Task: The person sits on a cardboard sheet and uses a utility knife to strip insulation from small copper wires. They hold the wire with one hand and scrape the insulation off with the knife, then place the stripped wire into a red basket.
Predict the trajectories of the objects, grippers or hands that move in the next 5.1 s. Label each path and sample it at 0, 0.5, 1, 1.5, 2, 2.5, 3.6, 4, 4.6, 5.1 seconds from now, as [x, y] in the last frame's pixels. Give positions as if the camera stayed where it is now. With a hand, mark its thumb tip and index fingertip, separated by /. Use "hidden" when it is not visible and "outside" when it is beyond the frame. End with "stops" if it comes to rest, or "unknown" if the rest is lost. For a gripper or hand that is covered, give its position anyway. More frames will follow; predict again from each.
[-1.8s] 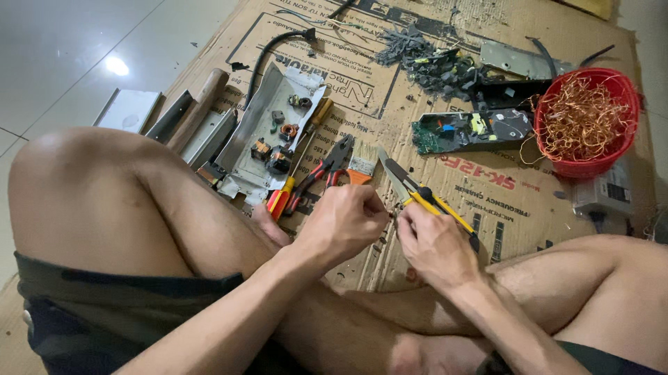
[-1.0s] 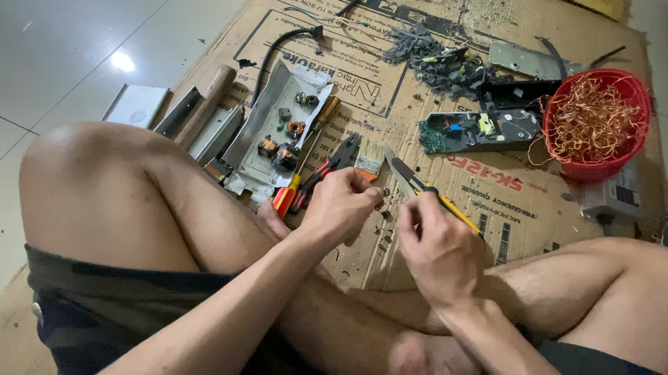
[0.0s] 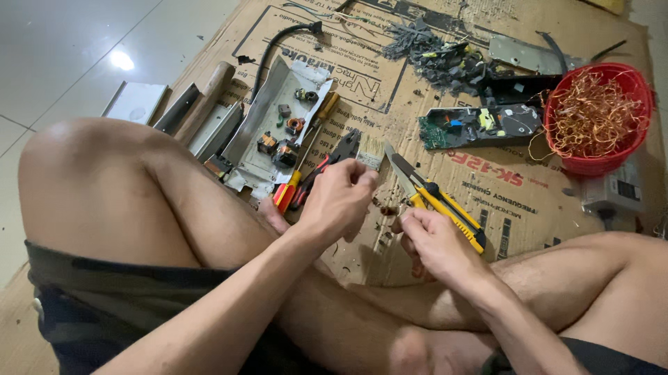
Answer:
small copper-wound ring coil: [398, 223] [395, 206] [398, 206] [405, 194] [403, 195] [405, 195] [403, 208] [407, 201] [395, 186] [396, 187]
left hand: [381, 181]/[381, 194] [383, 196]/[387, 205] [391, 203]/[393, 211] [394, 196]/[397, 208] [397, 199]/[401, 203] [395, 206]/[401, 204] [399, 212]/[398, 215] [403, 203]/[405, 200] [389, 186]/[392, 197] [387, 190]/[390, 197]
right hand: [407, 221]/[404, 242] [406, 215]/[395, 229] [411, 211]/[397, 229] [417, 202]/[403, 218] [411, 205]/[395, 209] [412, 203]/[400, 209] [408, 208]/[405, 204] [407, 208]/[403, 199] [422, 188]/[399, 193] [384, 194]/[383, 199]

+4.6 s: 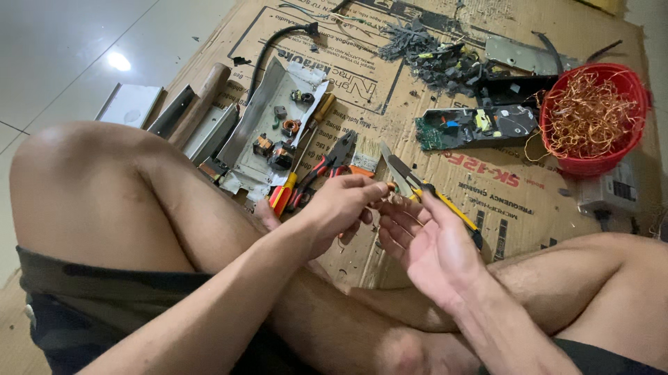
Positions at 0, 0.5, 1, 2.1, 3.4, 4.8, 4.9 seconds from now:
small copper-wound ring coil: [390, 189] [391, 189] [390, 207] [393, 215] [396, 196] [387, 193] [386, 195]
left hand: [385, 189]/[388, 199] [383, 193]/[385, 199] [384, 206]/[387, 203] [389, 208]/[396, 209] [391, 201]/[393, 201] [387, 191]/[389, 200] [386, 193]/[388, 202]
right hand: [418, 190]/[395, 196] [379, 196]/[379, 202] [392, 216]/[398, 195] [403, 216]/[392, 227] [417, 193]/[411, 202] [418, 190]/[423, 198] [397, 206]/[406, 214]

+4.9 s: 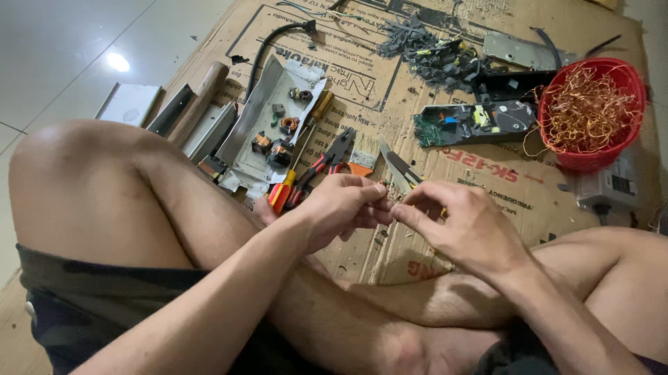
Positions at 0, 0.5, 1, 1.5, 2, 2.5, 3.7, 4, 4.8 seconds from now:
small copper-wound ring coil: [385, 191] [396, 199] [396, 197] [398, 194] [393, 188] [393, 193] [406, 208] [401, 199] [403, 192]
left hand: [386, 189]/[388, 198] [388, 206]/[385, 204] [389, 204]/[386, 203] [395, 200]/[397, 209] [392, 190]/[397, 200] [382, 192]/[387, 193] [402, 209]/[404, 220] [395, 198]/[402, 203] [397, 191]/[400, 191]
right hand: [396, 201]/[405, 209] [418, 199]/[422, 216] [425, 173]/[420, 190] [427, 172]/[419, 181] [401, 190]/[397, 198] [404, 196]/[400, 198] [415, 192]/[406, 208] [427, 180]/[410, 198] [419, 187]/[412, 199]

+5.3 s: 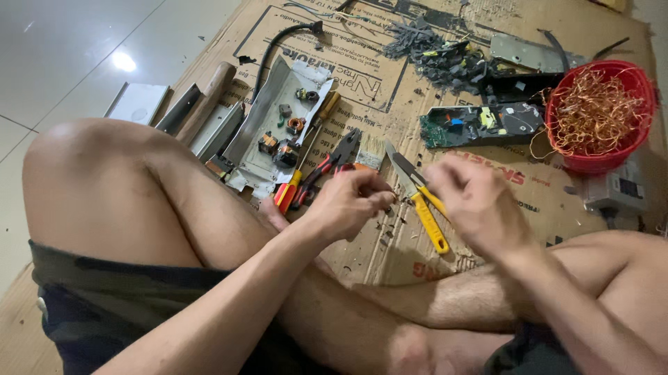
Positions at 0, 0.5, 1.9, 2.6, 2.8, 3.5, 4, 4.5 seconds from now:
small copper-wound ring coil: [396, 199] [384, 174] [385, 174] [383, 171] [381, 173] [398, 192] [401, 181] [384, 198]
left hand: [392, 196]/[391, 195] [384, 175]/[382, 175] [378, 172]/[382, 177] [380, 168]/[385, 181] [379, 169]/[386, 180] [390, 194]/[392, 193] [399, 177]/[399, 178] [383, 198]/[385, 193]
right hand: [432, 170]/[427, 192] [361, 250]/[394, 274] [395, 191]/[386, 191] [398, 180]/[391, 192] [398, 189]/[387, 202] [417, 183]/[412, 199] [410, 194]/[396, 201] [395, 205]/[389, 221]

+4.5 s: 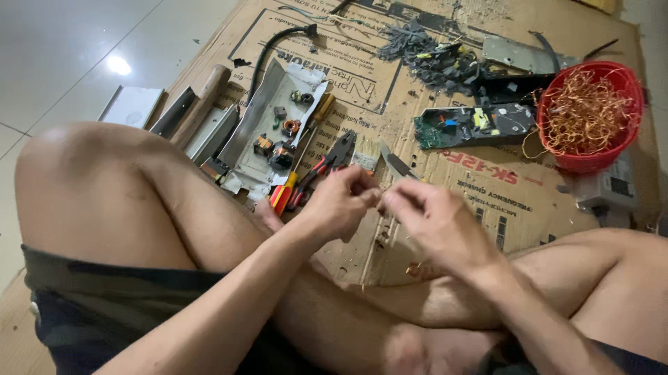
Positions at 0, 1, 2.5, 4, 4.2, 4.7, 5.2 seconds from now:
small copper-wound ring coil: [379, 198] [368, 169] [389, 196] [378, 206] [381, 202] [389, 192] [391, 205]
left hand: [378, 198]/[380, 194] [363, 170]/[366, 171] [379, 197]/[385, 203] [380, 208]/[386, 197] [382, 223]/[386, 214] [382, 196]/[386, 188] [386, 217]/[386, 212]
right hand: [389, 205]/[384, 221] [365, 235]/[382, 253] [378, 201]/[375, 238] [382, 203]/[372, 199] [383, 216]/[372, 207] [399, 196]/[393, 198] [392, 193]/[393, 200]

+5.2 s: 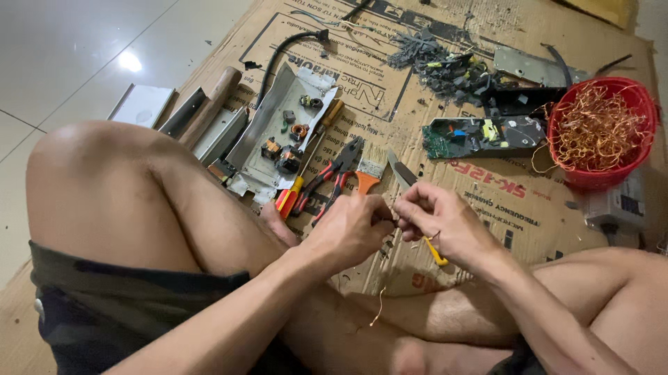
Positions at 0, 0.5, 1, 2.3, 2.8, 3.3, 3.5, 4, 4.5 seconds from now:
small copper-wound ring coil: [396, 216] [393, 215] [397, 214] [394, 182] [381, 189] [398, 197] [403, 204] [401, 205] [398, 199]
left hand: [390, 227]/[390, 222] [389, 220]/[392, 216] [391, 220]/[383, 220] [388, 178]/[381, 204] [377, 189]/[387, 195] [386, 196]/[390, 195] [389, 208]/[391, 200] [394, 204]/[391, 203] [386, 197]/[392, 205]
right hand: [398, 203]/[399, 210] [389, 217]/[391, 222] [402, 223]/[393, 229] [403, 236]/[403, 229] [416, 206]/[411, 218] [422, 190]/[397, 205] [419, 202]/[402, 212] [393, 214]/[396, 218] [406, 205]/[400, 206]

